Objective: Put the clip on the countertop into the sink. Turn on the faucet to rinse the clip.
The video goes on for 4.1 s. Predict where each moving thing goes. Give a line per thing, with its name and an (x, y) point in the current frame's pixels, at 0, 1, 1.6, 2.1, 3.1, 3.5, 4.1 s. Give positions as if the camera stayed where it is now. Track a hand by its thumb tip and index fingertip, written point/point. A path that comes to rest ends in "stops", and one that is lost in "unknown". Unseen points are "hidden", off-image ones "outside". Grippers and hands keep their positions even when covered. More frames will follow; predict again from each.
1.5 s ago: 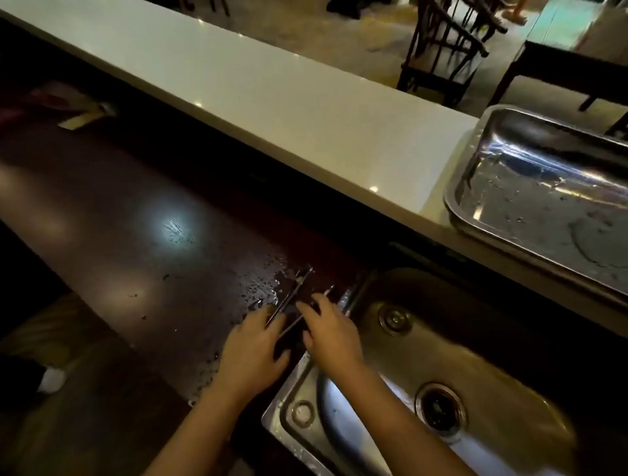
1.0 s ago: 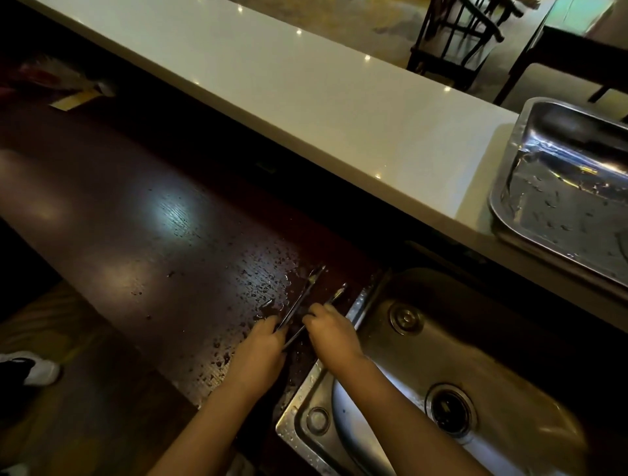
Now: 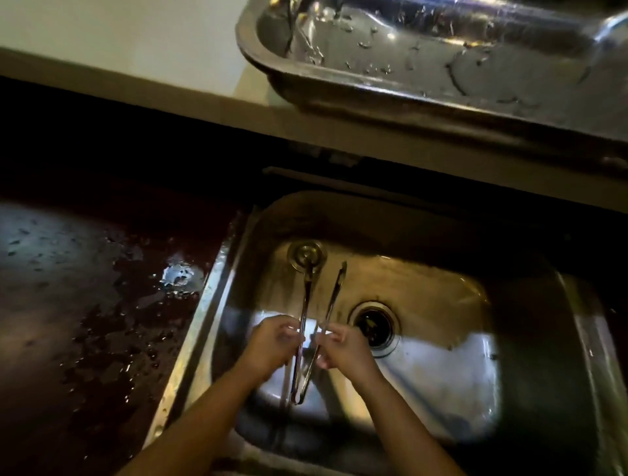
metal tongs (clip): (314, 332) (327, 341) (339, 349) (339, 349) (339, 349) (322, 342) (341, 344)
left hand: (296, 343)/(304, 337) (327, 339)/(321, 322) (494, 475)/(484, 433) (486, 471)/(474, 421) (363, 364)/(357, 345) (315, 355)/(315, 335) (331, 354)/(341, 331)
right hand: (316, 336)/(312, 336) (345, 337)/(343, 341) outside outside (395, 354)/(393, 338) (330, 341)/(330, 330) (356, 315)/(362, 319)

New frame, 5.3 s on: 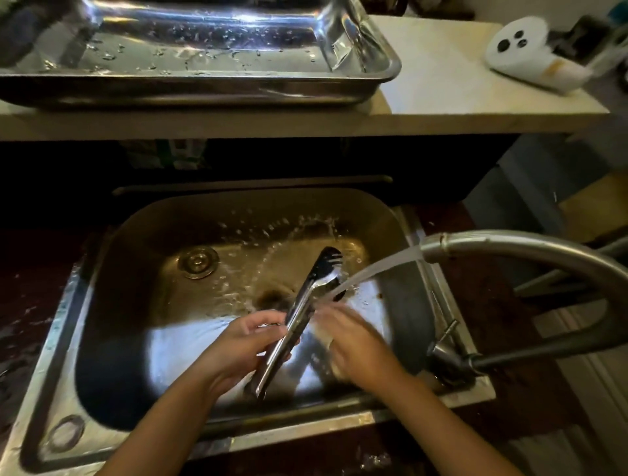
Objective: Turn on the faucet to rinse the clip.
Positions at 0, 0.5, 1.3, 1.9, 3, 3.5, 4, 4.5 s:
metal tongs (clip): (297, 320) (303, 319) (314, 332) (312, 327) (311, 320) (321, 307) (308, 347) (304, 356)
left hand: (288, 332)/(295, 327) (293, 329)/(299, 323) (303, 334)/(313, 329) (302, 349)/(303, 344) (303, 343)/(306, 339) (319, 327)/(320, 326) (313, 348)/(320, 357) (305, 356)/(317, 362)
right hand: (329, 341)/(309, 308) (332, 324)/(312, 305) (333, 306)/(331, 300) (357, 306)/(350, 291) (325, 356)/(299, 340) (338, 340)/(335, 311) (316, 295)/(329, 283) (311, 301)/(330, 287)

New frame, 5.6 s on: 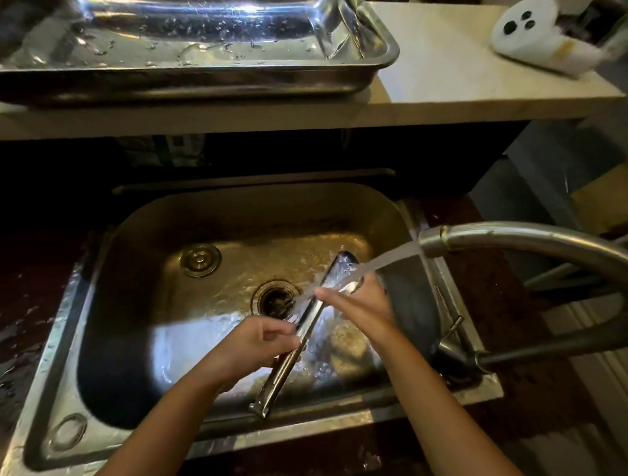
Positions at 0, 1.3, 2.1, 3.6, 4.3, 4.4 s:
metal tongs (clip): (305, 332) (312, 323) (335, 312) (354, 268) (342, 256) (341, 258)
left hand: (300, 341)/(303, 345) (327, 301)/(335, 310) (318, 340)/(317, 321) (336, 307)/(347, 308) (341, 285)/(351, 290) (341, 286)/(352, 292)
right hand: (312, 289)/(342, 268) (350, 254)/(354, 264) (353, 278)/(363, 266) (379, 255)/(379, 250) (417, 309)/(411, 287) (406, 318)/(398, 297)

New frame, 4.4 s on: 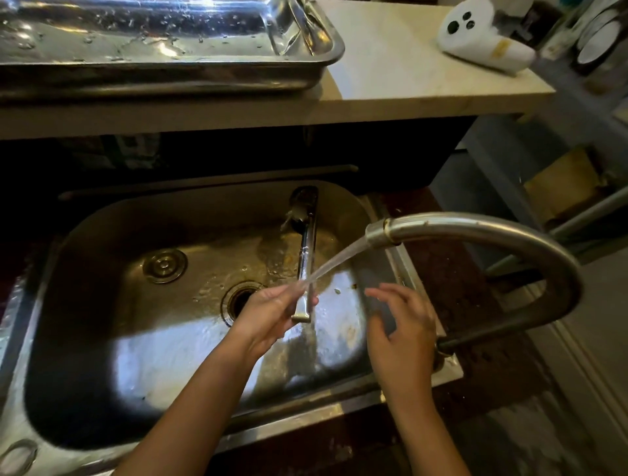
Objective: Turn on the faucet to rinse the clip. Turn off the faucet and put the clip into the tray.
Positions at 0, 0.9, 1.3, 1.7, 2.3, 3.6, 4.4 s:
metal tongs (clip): (305, 255) (269, 284) (214, 322) (195, 346) (177, 336) outside (144, 28)
left hand: (307, 283)/(318, 288) (261, 316)/(266, 332) (195, 310)/(211, 319) (185, 338)/(187, 343) (164, 357)/(167, 317) outside (133, 33)/(138, 36)
right hand: (369, 310)/(360, 290) (265, 277)/(267, 280) (216, 306)/(204, 320) (195, 335)/(197, 344) (185, 339)/(162, 331) outside (160, 26)/(158, 32)

